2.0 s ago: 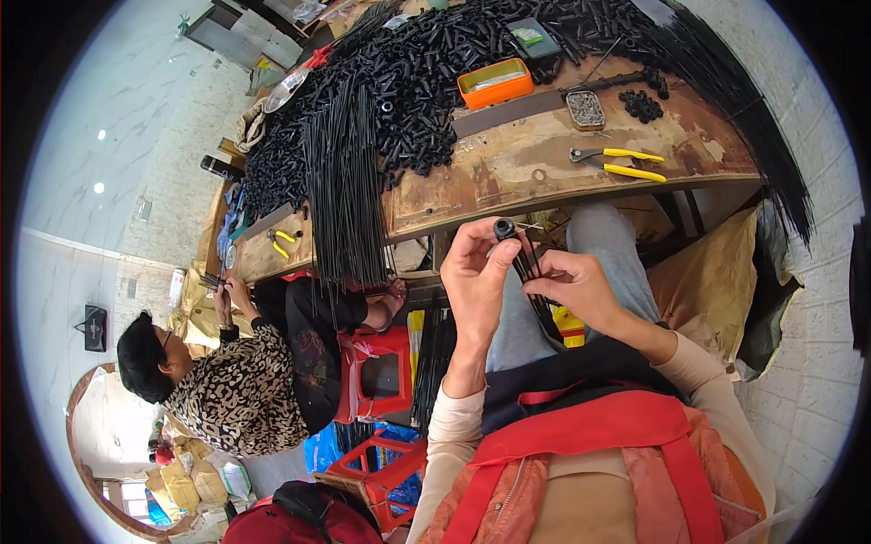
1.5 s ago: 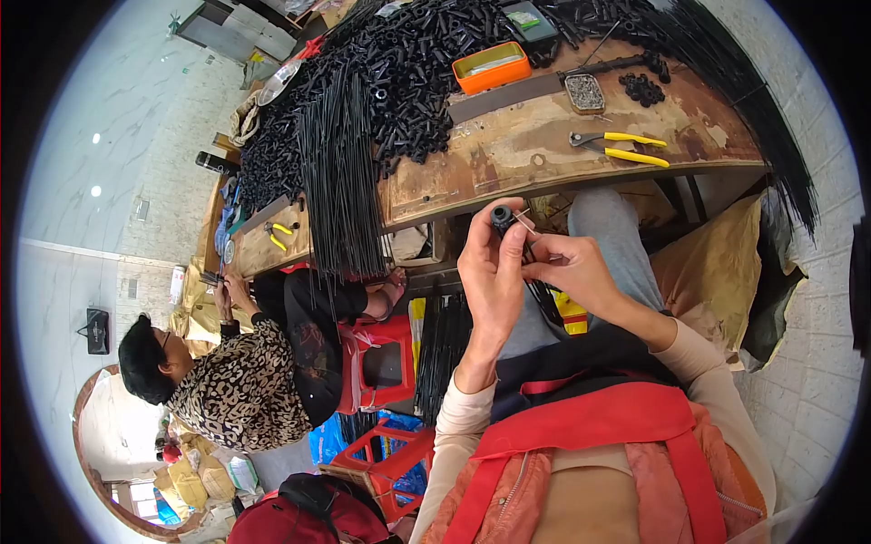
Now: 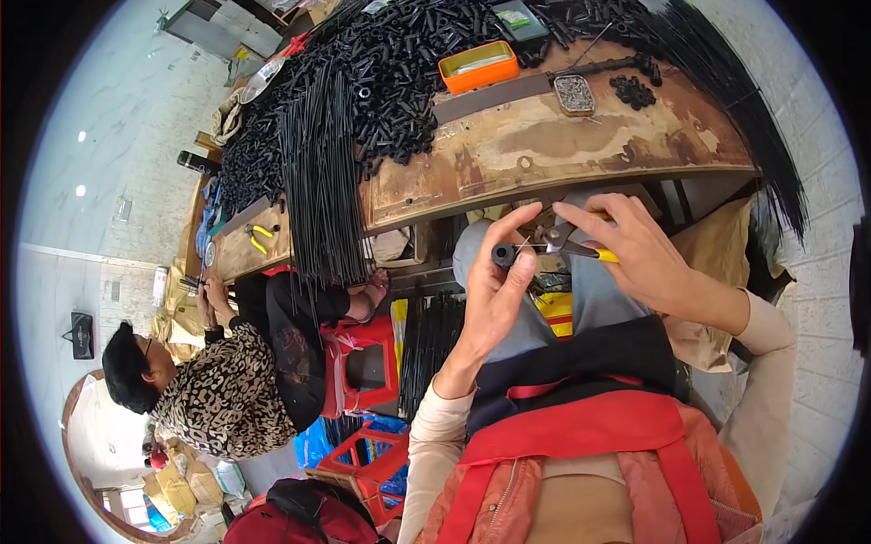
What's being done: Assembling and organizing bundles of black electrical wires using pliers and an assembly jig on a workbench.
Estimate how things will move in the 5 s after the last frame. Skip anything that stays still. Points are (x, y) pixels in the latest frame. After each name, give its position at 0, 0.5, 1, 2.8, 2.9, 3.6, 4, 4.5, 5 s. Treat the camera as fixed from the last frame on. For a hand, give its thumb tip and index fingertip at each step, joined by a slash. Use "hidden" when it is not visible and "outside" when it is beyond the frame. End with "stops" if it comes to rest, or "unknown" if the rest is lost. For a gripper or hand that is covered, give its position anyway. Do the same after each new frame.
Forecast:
yellow-handled pliers: (582, 248) (591, 276) (605, 277) (590, 266) (591, 266) (565, 104) (572, 79) (580, 68) (593, 225)
black rod bundle with plastic hub: (506, 258) (520, 290) (532, 285) (517, 262) (516, 261) (511, 226) (523, 233) (515, 281) (533, 279)
left hand: (541, 256)/(533, 215) (557, 307)/(547, 243) (571, 311)/(569, 254) (543, 274)/(537, 258) (543, 274)/(536, 259) (515, 209)/(522, 207) (534, 225)/(539, 211) (505, 263)/(527, 218) (509, 252)/(558, 223)
right hand: (600, 251)/(566, 211) (615, 268)/(579, 253) (629, 302)/(622, 257) (603, 282)/(606, 280) (601, 285)/(608, 285) (593, 104)/(582, 98) (578, 96)/(586, 92) (572, 95)/(575, 95) (566, 259)/(562, 249)

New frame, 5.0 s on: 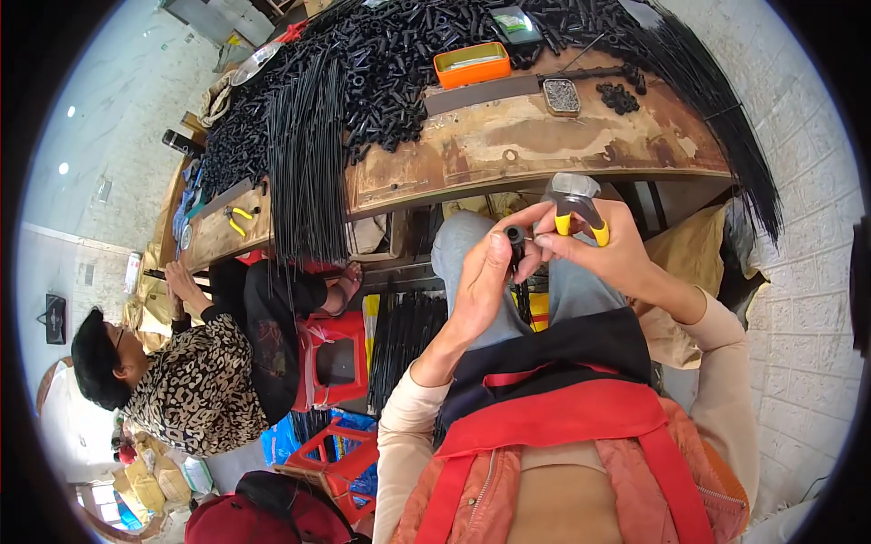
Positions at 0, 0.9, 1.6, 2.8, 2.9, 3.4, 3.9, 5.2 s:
yellow-handled pliers: (577, 209) (564, 188) (584, 252) (587, 219) (610, 174) (620, 129) (636, 143) (636, 143)
black rod bundle with plastic hub: (519, 258) (524, 250) (526, 244) (512, 260) (402, 233) (415, 357) hidden hidden
left hand: (498, 230)/(543, 208) (506, 226)/(532, 195) (506, 214)/(540, 234) (437, 194)/(486, 187) (215, 144)/(285, 115) (412, 279)/(420, 289) (433, 308)/(429, 297) (508, 286)/(513, 270)
right hand: (550, 242)/(547, 232) (547, 239)/(551, 225) (594, 270)/(571, 241) (596, 239)/(579, 206) (608, 194)/(599, 169) (635, 139)/(633, 120) (687, 149)/(688, 145) (747, 121)/(747, 122)

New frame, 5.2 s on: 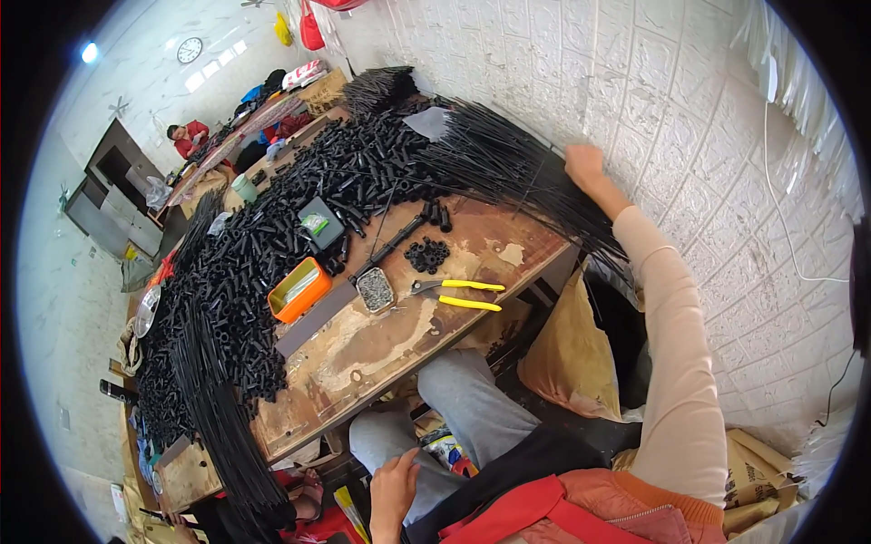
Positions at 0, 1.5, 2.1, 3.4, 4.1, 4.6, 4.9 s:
bundle of thin black rods: hidden (550, 172) (492, 102) (288, 451) (289, 430) (285, 405) (364, 425)
left hand: (416, 468)/(414, 453) (420, 475)/(418, 459) (433, 468)/(434, 451) (311, 473)/(337, 437) (304, 450)/(337, 426) (268, 418)/(315, 396) (294, 363)/(329, 351)
right hand: (569, 157)/(570, 157) (532, 174)/(537, 168) (466, 87)/(476, 98) (179, 365)/(186, 376) (251, 412)/(247, 409) (270, 425)/(258, 409) (387, 468)/(379, 467)

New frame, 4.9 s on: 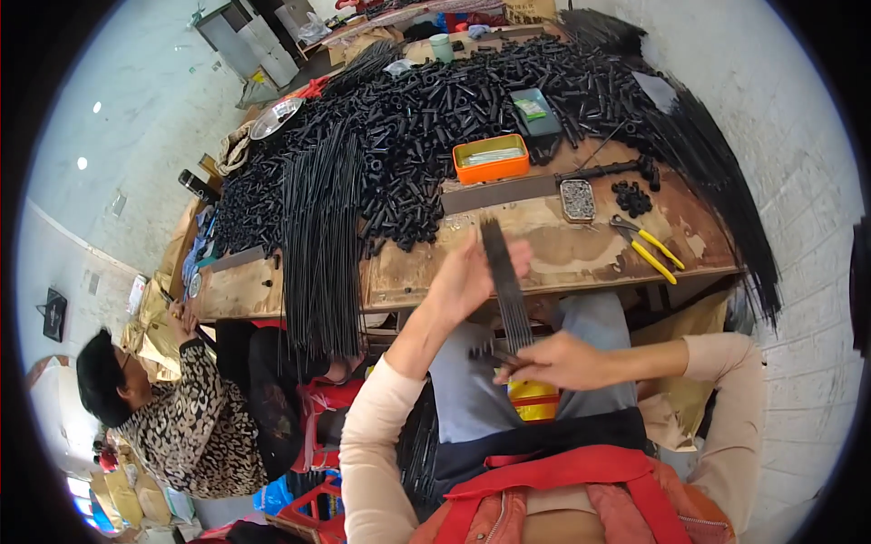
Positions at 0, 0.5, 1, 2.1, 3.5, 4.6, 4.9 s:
bundle of thin black rods: (514, 320) (499, 247) (495, 234) (504, 273) (498, 273) stops
left hand: (467, 222)/(506, 229) (491, 275)/(494, 256) (499, 281)/(503, 251) (506, 250)/(506, 221) (491, 241)/(493, 221) (493, 248)/(496, 227) (496, 247)/(499, 226)
right hand: (516, 374)/(505, 369) (499, 301)/(486, 288) (501, 209)/(499, 210) (519, 356)/(517, 352) (547, 253)/(511, 226) (550, 255)/(526, 235) (563, 239)/(536, 221)

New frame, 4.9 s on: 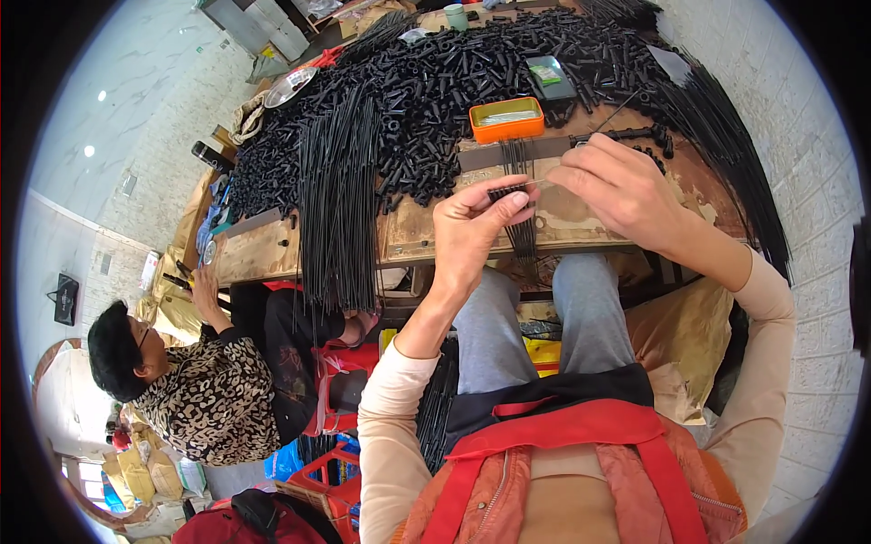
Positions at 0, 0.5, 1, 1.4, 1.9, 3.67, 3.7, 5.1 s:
bundle of thin black rods: (520, 224) (515, 226) (516, 228) (516, 220) (524, 212) (523, 206) stops
thin silver wire: (538, 182) (512, 178) (495, 187) (485, 201) (527, 255) (533, 259) (533, 259) (533, 250)
left hand: (519, 196)/(522, 177) (502, 194)/(503, 175) (502, 198)/(503, 176) (518, 242)/(514, 209) (537, 264)/(548, 222) (538, 264)/(551, 214) stops
right hand: (583, 190)/(558, 169) (556, 186)/(534, 167) (564, 187)/(534, 170) (575, 113)/(554, 95) (522, 116)/(518, 114) (549, 151)/(532, 142) (548, 151)/(532, 142) (517, 111)/(516, 111)

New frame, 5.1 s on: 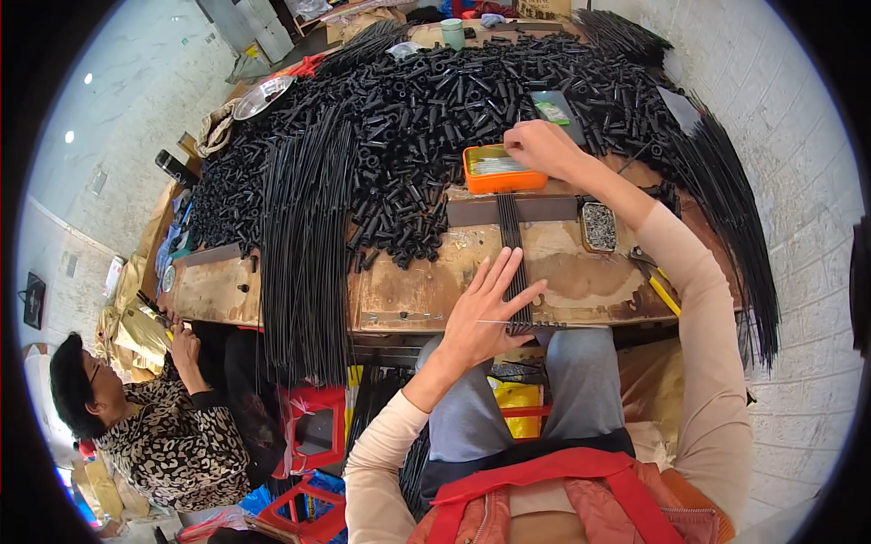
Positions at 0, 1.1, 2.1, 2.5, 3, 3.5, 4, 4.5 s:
bundle of thin black rods: (516, 272) (519, 317) (518, 318) (521, 306) (539, 243) (524, 230) (604, 316) (535, 357)
thin silver wire: (525, 324) (514, 440) (521, 437) (524, 417) hidden hidden hidden hidden
left hand: (525, 331)/(550, 282) (499, 326)/(546, 291) (499, 326)/(544, 291) (491, 325)/(535, 287) (513, 238)/(520, 224) (529, 315)/(528, 324) (584, 359)/(584, 302) (525, 435)/(530, 422)
right hand: (519, 154)/(517, 153) (543, 202)/(522, 194) (538, 191)/(533, 186) (546, 204)/(528, 178) (537, 313)/(520, 314) (653, 234)/(666, 166) (639, 190)/(606, 232) (531, 374)/(526, 389)

